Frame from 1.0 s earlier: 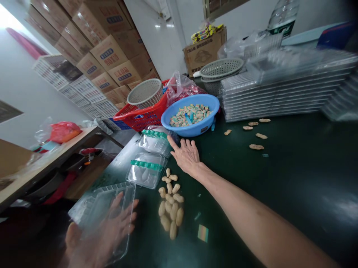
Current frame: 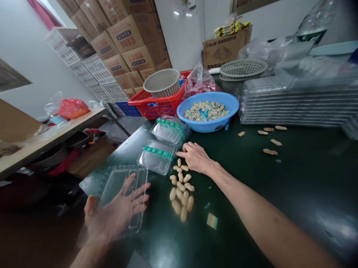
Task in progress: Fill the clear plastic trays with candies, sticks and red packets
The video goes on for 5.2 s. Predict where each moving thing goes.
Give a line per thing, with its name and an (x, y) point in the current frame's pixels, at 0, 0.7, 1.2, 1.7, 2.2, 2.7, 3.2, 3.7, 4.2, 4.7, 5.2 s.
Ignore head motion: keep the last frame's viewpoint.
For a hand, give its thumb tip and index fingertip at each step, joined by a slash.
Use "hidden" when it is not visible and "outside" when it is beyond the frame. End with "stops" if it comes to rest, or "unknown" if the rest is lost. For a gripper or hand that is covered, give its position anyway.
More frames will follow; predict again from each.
clear plastic compartment tray: (117, 199) (119, 200) (125, 194) (129, 188) (124, 204) (158, 208) (216, 214) (266, 245) (201, 177) (231, 178) (270, 180)
clear plastic compartment tray: hidden hidden hidden hidden hidden hidden hidden hidden (324, 189) (331, 178) outside
right hand: (187, 158)/(179, 157) (186, 155)/(174, 147) (184, 159)/(174, 146) (184, 159)/(176, 149) (183, 158)/(175, 152) (171, 173)/(168, 164) outside outside outside outside (350, 256)/(320, 245)

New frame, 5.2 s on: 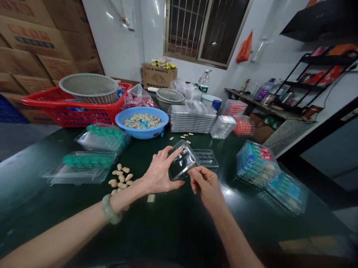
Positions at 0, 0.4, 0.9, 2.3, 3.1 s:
clear plastic compartment tray: (180, 160) (167, 165) stops
clear plastic compartment tray: (205, 159) (205, 159) (197, 157) (208, 161) (208, 161)
handful of peanut-shaped candies: (185, 138) (185, 138) (185, 138) (178, 138) (196, 138)
left hand: (181, 182)/(182, 149) (167, 184)/(177, 158) (181, 148)/(177, 136) (182, 134)/(181, 134) (196, 136)/(195, 138)
right hand: (194, 171)/(190, 175) (197, 171)/(195, 173) (195, 150)/(196, 142) (176, 139)/(177, 139) (195, 134)/(195, 135)

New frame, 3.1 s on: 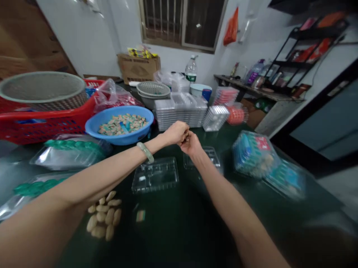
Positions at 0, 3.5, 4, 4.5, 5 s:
clear plastic compartment tray: (156, 175) (156, 175) (159, 170) (170, 162) (174, 158)
left hand: (186, 135)/(185, 137) (127, 183)/(124, 172) (145, 181)/(145, 182) (158, 173)/(158, 175) (165, 171)/(166, 170)

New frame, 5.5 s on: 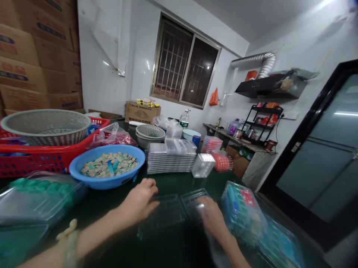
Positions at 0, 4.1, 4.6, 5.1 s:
tall stack of filled candy trays: (243, 213) (243, 195) (244, 200) (244, 200)
short stack of filled candy trays: (279, 246) (279, 246) (282, 243) (269, 221)
right hand: (205, 208)/(197, 199) (254, 193)/(254, 197) outside/(281, 232) (273, 242)/(271, 218)

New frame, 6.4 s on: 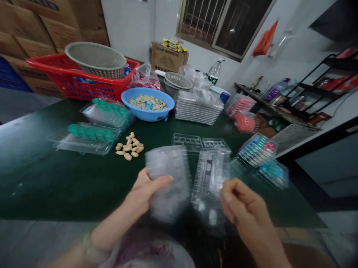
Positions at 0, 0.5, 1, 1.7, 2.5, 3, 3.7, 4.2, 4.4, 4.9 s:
stack of clear plastic trays: (169, 182) (157, 174) (163, 191) (173, 189) (183, 193) (166, 184) (160, 184) (176, 191) (174, 193) (141, 171)
clear plastic compartment tray: (211, 185) (223, 185) (225, 176) (224, 154) stops
clear plastic compartment tray: hidden hidden hidden hidden hidden (248, 191) (238, 178) stops
left hand: (170, 178)/(164, 170) (158, 170)/(152, 161) (160, 182)/(150, 176) (176, 178)/(169, 172) (191, 198)/(178, 176) (169, 177)/(162, 168) (161, 174)/(154, 168) (187, 202)/(182, 182) (188, 199)/(177, 177) (150, 171)/(141, 162)
right hand: (222, 195)/(227, 205) (247, 208)/(248, 207) (228, 192)/(224, 184) (197, 191)/(197, 190) (209, 219)/(213, 235) (260, 206)/(261, 212) (238, 192)/(238, 198) (177, 211)/(182, 213) (180, 208)/(184, 216) (219, 198)/(219, 208)

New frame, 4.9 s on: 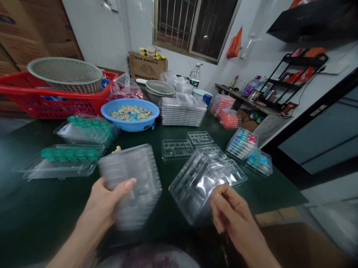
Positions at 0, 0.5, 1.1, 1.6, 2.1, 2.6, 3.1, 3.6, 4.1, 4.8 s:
stack of clear plastic trays: (131, 186) (120, 192) (127, 189) (143, 179) (145, 189) (115, 182) (118, 188) (134, 198) (155, 197) (156, 200)
clear plastic compartment tray: (199, 185) (181, 174) (173, 153) (177, 147) stops
clear plastic compartment tray: hidden hidden hidden hidden hidden (188, 185) (181, 176) (178, 167) (187, 168) (187, 168)
left hand: (140, 185)/(131, 177) (126, 186)/(118, 180) (128, 192)/(121, 181) (146, 190)/(136, 184) (157, 198)/(141, 189) (116, 177)/(111, 175) (114, 180)/(115, 175) (129, 187)/(128, 185) (165, 202)/(154, 191) (171, 211)/(160, 190)
right hand: (211, 197)/(213, 207) (187, 196)/(186, 196) (177, 162)/(173, 158) (138, 222)/(153, 216) (157, 219)/(164, 220) (200, 191)/(199, 202) (184, 194)/(183, 190) (180, 183)/(178, 173) (162, 223)/(164, 233) (164, 228)/(162, 239)

